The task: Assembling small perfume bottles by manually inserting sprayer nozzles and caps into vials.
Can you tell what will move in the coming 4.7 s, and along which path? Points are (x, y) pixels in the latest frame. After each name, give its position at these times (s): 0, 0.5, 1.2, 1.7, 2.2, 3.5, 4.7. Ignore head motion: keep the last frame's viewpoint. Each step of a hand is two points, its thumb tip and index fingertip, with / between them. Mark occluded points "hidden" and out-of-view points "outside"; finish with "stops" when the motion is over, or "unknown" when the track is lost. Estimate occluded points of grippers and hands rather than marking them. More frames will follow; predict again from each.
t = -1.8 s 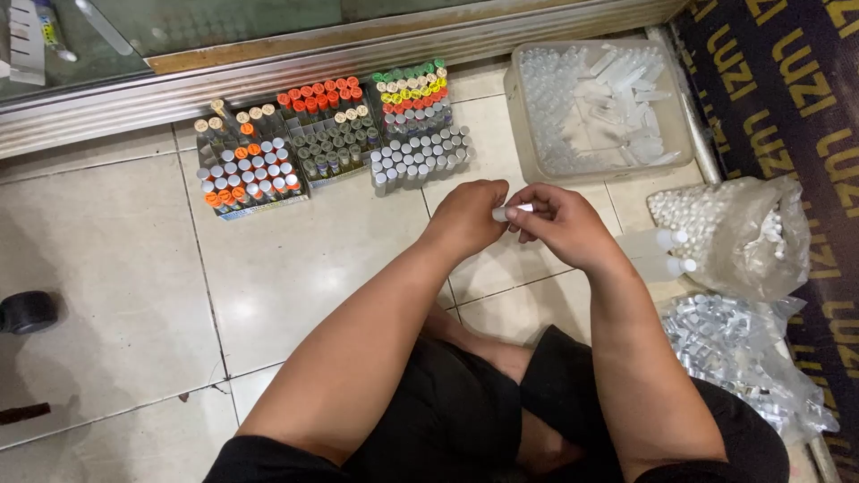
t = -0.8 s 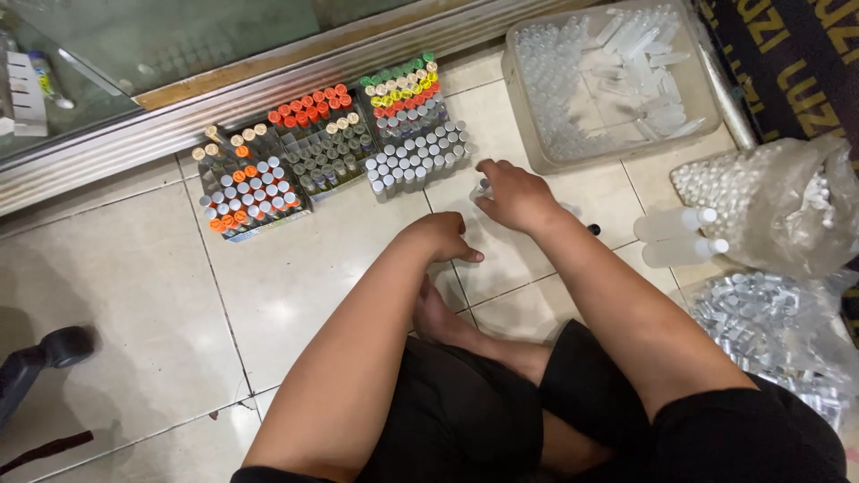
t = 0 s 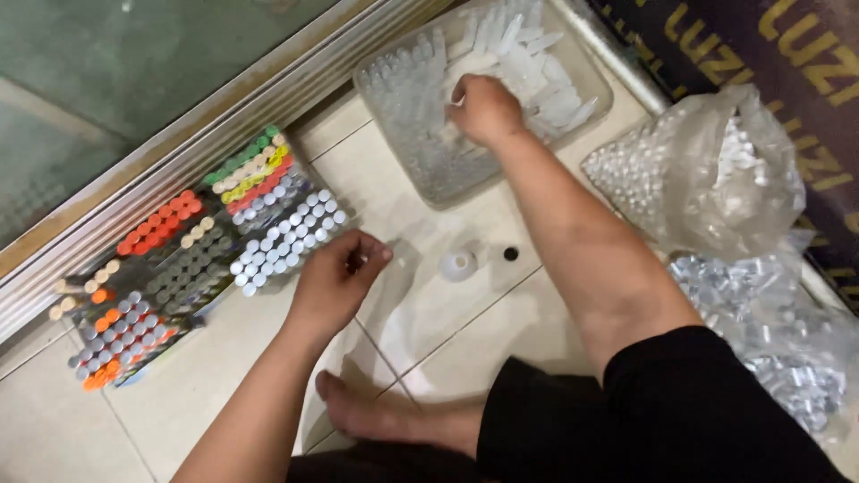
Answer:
small clear glass vial: hidden (463, 90) (392, 288) (381, 259) (389, 295) (411, 319) (410, 323)
open translucent plastic bottle: (459, 264) (459, 264) (459, 264) (464, 262) (478, 266) (471, 290) (471, 299)
left hand: (387, 252)/(383, 262) (372, 258)/(369, 264) (414, 291)/(420, 282) (395, 256)/(408, 264) (411, 291)/(418, 292) (438, 310)/(434, 325) (439, 312)/(434, 329)
right hand: (446, 108)/(457, 100) (465, 90)/(472, 88) (490, 280)/(491, 232) (447, 286)/(453, 243) (452, 290)/(467, 231) (471, 290)/(454, 248) (480, 290)/(450, 258)

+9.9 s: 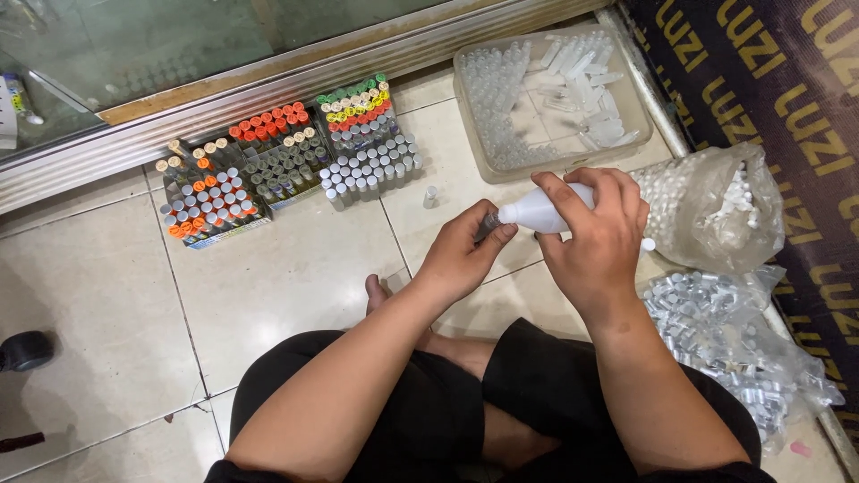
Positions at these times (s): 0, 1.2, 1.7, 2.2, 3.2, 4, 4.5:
small clear glass vial: (487, 224) (474, 216) (464, 205) (462, 205) (496, 300) (654, 273) (670, 256)
open translucent plastic bottle: (544, 209) (537, 212) (519, 221) (504, 234) stops
left hand: (512, 222)/(502, 234) (505, 213)/(493, 223) (487, 204)/(482, 212) (480, 203)/(480, 210) (515, 316)/(513, 310) (669, 287)/(671, 282) (688, 268)/(688, 266)
right hand: (547, 215)/(537, 177) (511, 233)/(524, 181) (502, 236)/(512, 206) (488, 248)/(497, 222) (659, 293)/(653, 275) (737, 230)/(742, 211) (732, 229)/(738, 226)

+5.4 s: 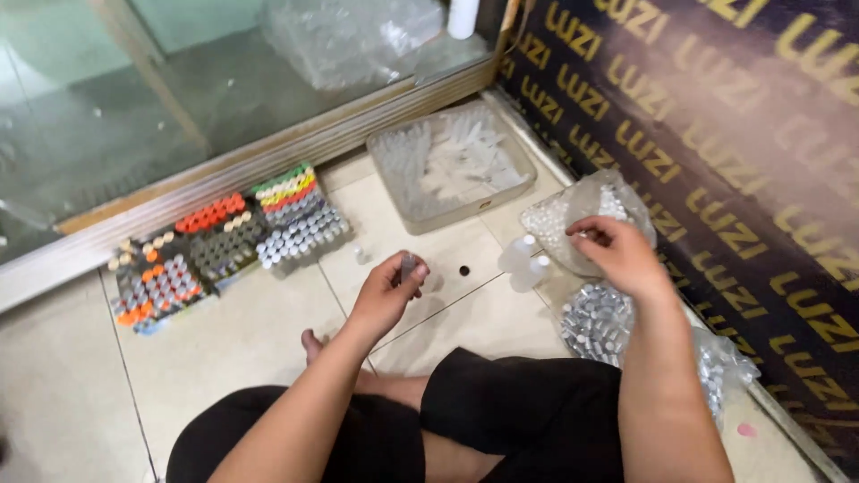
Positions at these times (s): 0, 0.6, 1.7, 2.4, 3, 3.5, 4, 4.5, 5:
small clear glass vial: (407, 266) (413, 267) (423, 279) (426, 281) (429, 275) (430, 278) (438, 293) (431, 294) (437, 300)
small white nozzle insert: (585, 235) (481, 241) (428, 269) hidden hidden hidden hidden hidden hidden
left hand: (424, 268)/(427, 269) (429, 266)/(418, 280) (445, 273)/(441, 280) (443, 279)/(446, 280) (443, 281)/(438, 284) (441, 281)/(438, 288) (451, 298)/(448, 302) (444, 293)/(447, 289) (448, 297)/(450, 298)
right hand: (575, 239)/(569, 228) (472, 251)/(481, 235) (427, 272)/(437, 272) (423, 281)/(437, 283) (431, 260)/(445, 265) (430, 269)/(440, 272) (449, 288)/(443, 289) (439, 287)/(434, 292) (444, 297)/(439, 293)

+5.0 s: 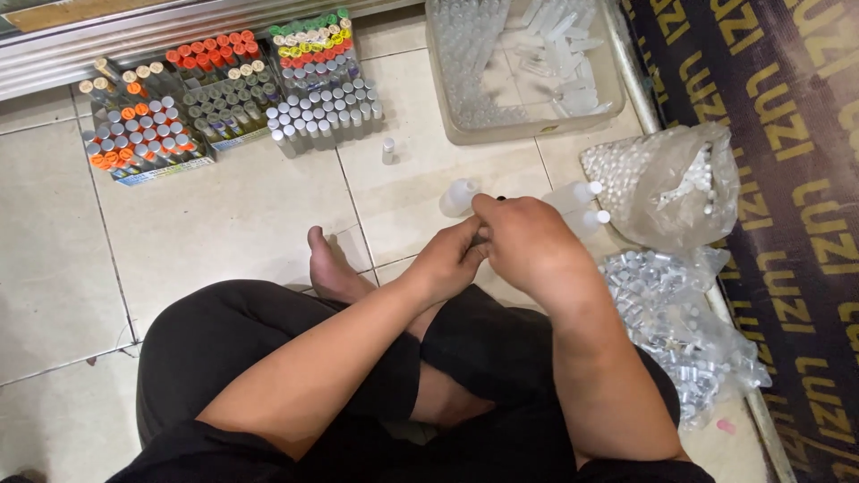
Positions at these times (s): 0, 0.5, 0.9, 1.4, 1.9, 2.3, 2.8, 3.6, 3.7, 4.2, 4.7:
small clear glass vial: (478, 237) (493, 239) (487, 231) (485, 232) (471, 232) (484, 216) (476, 229) (473, 233) (467, 233) (451, 187) (458, 189)
small white nozzle insert: hidden hidden hidden (489, 225) (491, 215) (493, 207) (486, 223) (476, 228) (469, 228) (458, 176) (465, 179)
left hand: (493, 238)/(493, 238) (500, 241)/(512, 236) (500, 240)/(489, 242) (500, 237)/(489, 240) (484, 232)/(478, 237) (494, 224)/(487, 226) (485, 234)/(479, 239) (478, 245)/(467, 242) (462, 245)/(457, 237) (462, 190)/(465, 198) (473, 194)/(472, 201)
right hand: (492, 239)/(485, 231) (496, 235)/(495, 232) (499, 219)/(492, 226) (496, 220)/(498, 229) (474, 223)/(477, 230) (514, 204)/(499, 194) (495, 225)/(498, 228) (487, 232)/(480, 234) (477, 226)/(467, 230) (552, 188)/(536, 153) (506, 232)/(491, 217)

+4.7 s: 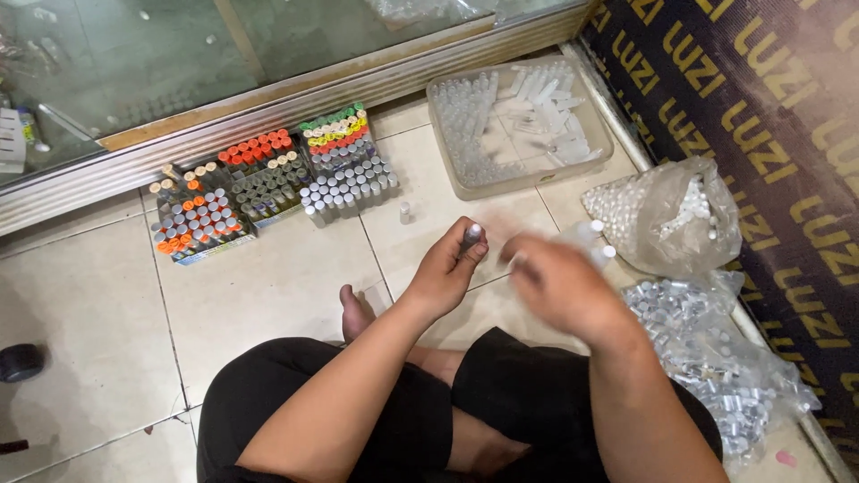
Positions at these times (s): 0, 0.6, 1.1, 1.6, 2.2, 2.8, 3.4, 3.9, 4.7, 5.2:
small clear glass vial: (470, 239) (471, 239) (474, 241) (479, 243) (483, 247) (489, 250) (476, 244) (482, 254) (510, 302) (629, 339)
small white nozzle insert: (475, 229) (477, 229) (479, 231) (486, 234) (489, 238) (496, 241) (481, 234) (492, 244) (517, 295) (642, 342)
left hand: (484, 242)/(484, 247) (486, 241)/(487, 248) (488, 244)/(489, 251) (494, 251)/(495, 255) (495, 253)/(495, 259) (501, 258)/(498, 260) (489, 251)/(483, 258) (496, 260)/(499, 262) (519, 315)/(525, 307) (642, 358)/(643, 350)
right hand: (517, 272)/(501, 260) (523, 267)/(491, 277) (510, 257)/(497, 242) (489, 262)/(492, 247) (509, 258)/(522, 261) (514, 250)/(516, 227) (559, 230)/(567, 236) (513, 250)/(504, 241) (626, 259)/(620, 274) (702, 388)/(692, 380)

